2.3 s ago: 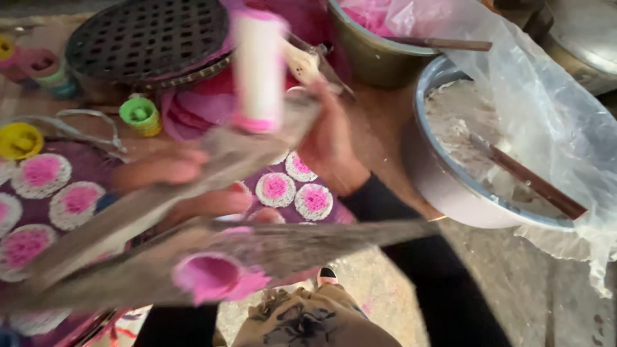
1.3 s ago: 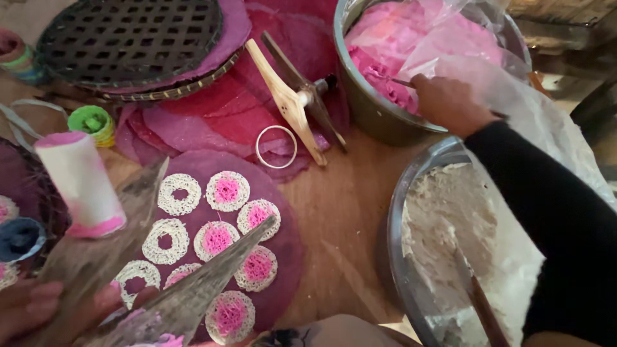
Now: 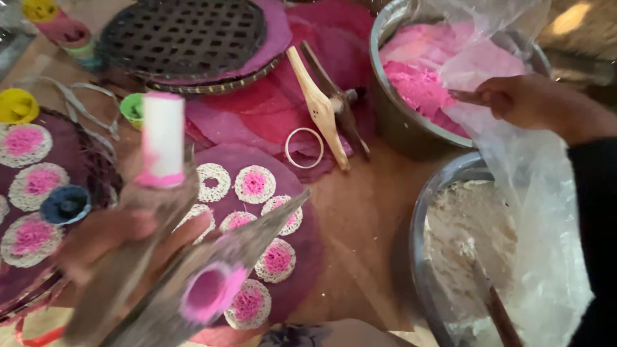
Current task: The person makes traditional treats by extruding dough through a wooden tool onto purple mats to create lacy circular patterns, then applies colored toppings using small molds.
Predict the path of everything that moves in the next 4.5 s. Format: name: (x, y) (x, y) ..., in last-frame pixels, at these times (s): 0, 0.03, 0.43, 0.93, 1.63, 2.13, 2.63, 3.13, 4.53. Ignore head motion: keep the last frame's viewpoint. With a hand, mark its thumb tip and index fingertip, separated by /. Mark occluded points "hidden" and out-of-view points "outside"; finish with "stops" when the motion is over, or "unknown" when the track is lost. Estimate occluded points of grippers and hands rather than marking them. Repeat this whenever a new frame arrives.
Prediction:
dark wooden dough press: (174, 255) (175, 254) (166, 166) (199, 176) (189, 215) (174, 242) (103, 224) (30, 314) (183, 296)
pink dough spatula: (458, 95) (459, 92) (413, 162) (126, 287) (158, 247) (260, 291) (301, 255) (422, 88) hidden
left hand: (187, 254)/(166, 221) (194, 245)/(173, 211) (225, 176)/(199, 132) (228, 178)/(204, 119) (241, 205)/(209, 158) (235, 208)/(201, 168) (219, 215)/(192, 181) (156, 232)/(127, 203) (203, 335)/(192, 309)
right hand: (491, 100)/(481, 93) (496, 96)/(487, 90) (461, 159)/(442, 147) (295, 236)/(273, 208) (307, 274)/(316, 236) (322, 284)/(321, 261) (353, 260)/(344, 266) (406, 78)/(436, 82) (202, 339)/(189, 262)

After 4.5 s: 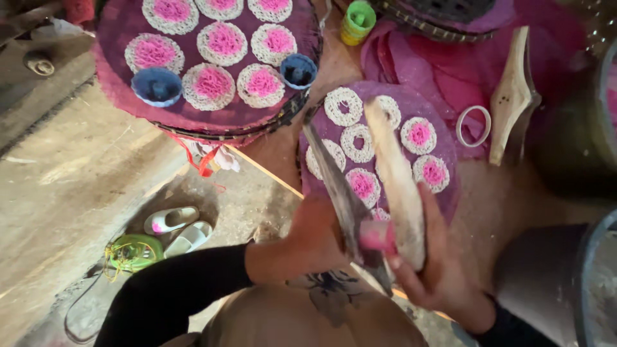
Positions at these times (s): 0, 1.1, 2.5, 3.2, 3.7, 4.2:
dark wooden dough press: (378, 207) (406, 94) (542, 249) (549, 235) (519, 210) (449, 211)
woven tray with purple mat and treats: (378, 159) (378, 159) (395, 168) (391, 189) stops
left hand: (368, 248)/(364, 222) (255, 215)/(253, 213) (320, 132)/(307, 116) (319, 157)/(313, 152) (372, 164)/(351, 113) unknown
right hand: (393, 254)/(431, 184) (446, 149)/(385, 129) (501, 286)/(474, 248) (517, 282)/(490, 240) (508, 279)/(498, 249) (506, 267)/(453, 263)

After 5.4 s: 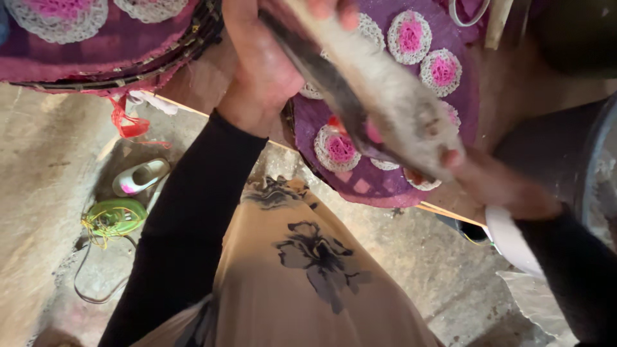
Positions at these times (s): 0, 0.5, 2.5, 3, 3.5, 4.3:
dark wooden dough press: (390, 111) (411, 87) (374, 29) (365, 35) outside (565, 120)
left hand: outside/(302, 19) outside/(335, 2) unknown
right hand: (453, 150)/(428, 130) (475, 127)/(436, 120) (459, 59)/(400, 63) (434, 51)/(411, 60) (522, 31)/(438, 43) (513, 146)/(519, 153)

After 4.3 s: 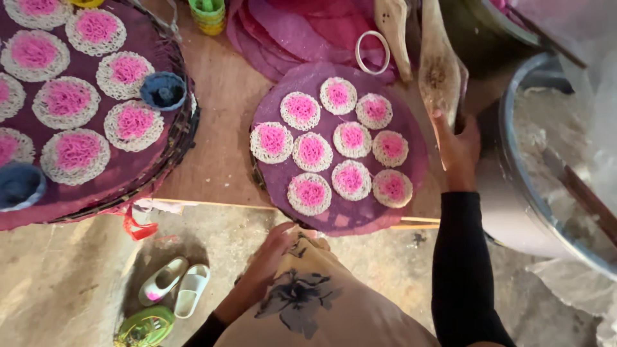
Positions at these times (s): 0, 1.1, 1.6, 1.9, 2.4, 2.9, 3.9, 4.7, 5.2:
dark wooden dough press: (443, 77) (425, 90) (425, 90) (425, 90) (425, 90) (425, 90) (425, 90) (425, 90) hidden
woven tray with purple mat and treats: (337, 149) (322, 155) (318, 173) (246, 160) (16, 183) (41, 182) outside stops
green plastic mold: (206, 4) (206, 4) (206, 4) (206, 4) (206, 4) (206, 4) (209, 46) (248, 145) (156, 209)
lime green plastic mold: hidden hidden hidden hidden hidden hidden (154, 58) (180, 165) outside
stained yellow plastic mold: hidden hidden hidden hidden hidden hidden (155, 52) (180, 159) outside
yellow plastic mold: hidden hidden hidden hidden hidden hidden (158, 64) (176, 172) (80, 319)
yellow plastic mold: (211, 26) (211, 26) (211, 26) (211, 26) (211, 26) (211, 26) (169, 69) (173, 150) (173, 150)
left hand: (284, 240)/(293, 232) (264, 229)/(275, 221) (235, 252)/(244, 246) (123, 286)/(126, 264) outside outside (192, 246)/(191, 226) (152, 162)/(192, 142) (20, 330)/(99, 267)
right hand: (435, 114)/(449, 118) (398, 93)/(386, 89) (385, 102)/(379, 100) (329, 87)/(328, 78) (100, 67)/(94, 68) (139, 91)/(143, 92) (174, 41)/(170, 42) (193, 141)/(178, 136) (1, 268)/outside

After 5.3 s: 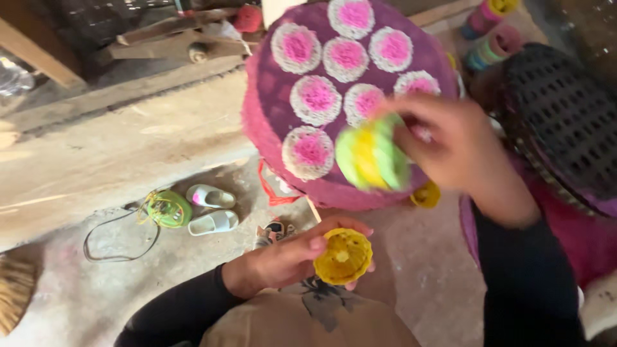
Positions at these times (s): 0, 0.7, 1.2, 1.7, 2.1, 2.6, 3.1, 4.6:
green plastic mold: (390, 151) (307, 32) (364, 7) (425, 29) (434, 105) (447, 89) stops
lime green plastic mold: (349, 157) (243, 106) stops
stained yellow plastic mold: (366, 155) (297, 46) (360, 28) outside stops
yellow plastic mold: (342, 256) (245, 241) (253, 240) (248, 232) (321, 229) (359, 235) (389, 161) (404, 141)
dark woven lattice tray: (569, 120) (569, 120) (569, 120) (569, 120) (569, 120) (569, 120) (569, 120) (577, 99)
left hand: (315, 242)/(363, 236) (200, 247)/(272, 211) (207, 246)/(275, 209) (203, 239)/(272, 202) (287, 220)/(341, 208) (332, 217)/(374, 217) (334, 237)/(352, 242) (335, 248)/(343, 247)
right hand: (382, 138)/(369, 118) (314, 33)/(303, 22) outside (442, 17)/(443, 11) (453, 90)/(458, 82) (368, 222)/(365, 208) (399, 146)/(401, 139) (552, 105)/(573, 111)

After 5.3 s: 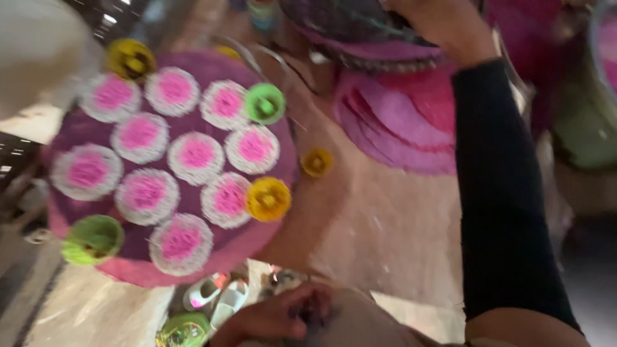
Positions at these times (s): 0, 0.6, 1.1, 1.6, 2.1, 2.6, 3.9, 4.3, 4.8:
dark woven lattice tray: (382, 135) (427, 320) (443, 293) (457, 257) (487, 342) (531, 323) stops
round crimson cloth mat: (419, 96) (419, 96) (419, 96) (414, 114) (438, 215) (422, 266) (437, 263) stops
white plastic ring: (466, 164) (466, 164) (470, 172) (469, 161) (469, 161) (469, 161) (469, 161) (469, 161) (358, 249)
pale wooden dough press: (495, 125) (495, 125) (495, 125) (495, 125) (495, 125) (495, 125) (495, 125) (521, 110) (566, 200)
left hand: (306, 330)/(329, 296) (294, 313)/(292, 287) (332, 306)/(315, 283) (351, 289)/(340, 258) (370, 281)/(362, 249) (367, 333)/(372, 322) (367, 291)/(358, 267) (349, 287)/(342, 267) (350, 252)/(342, 220)

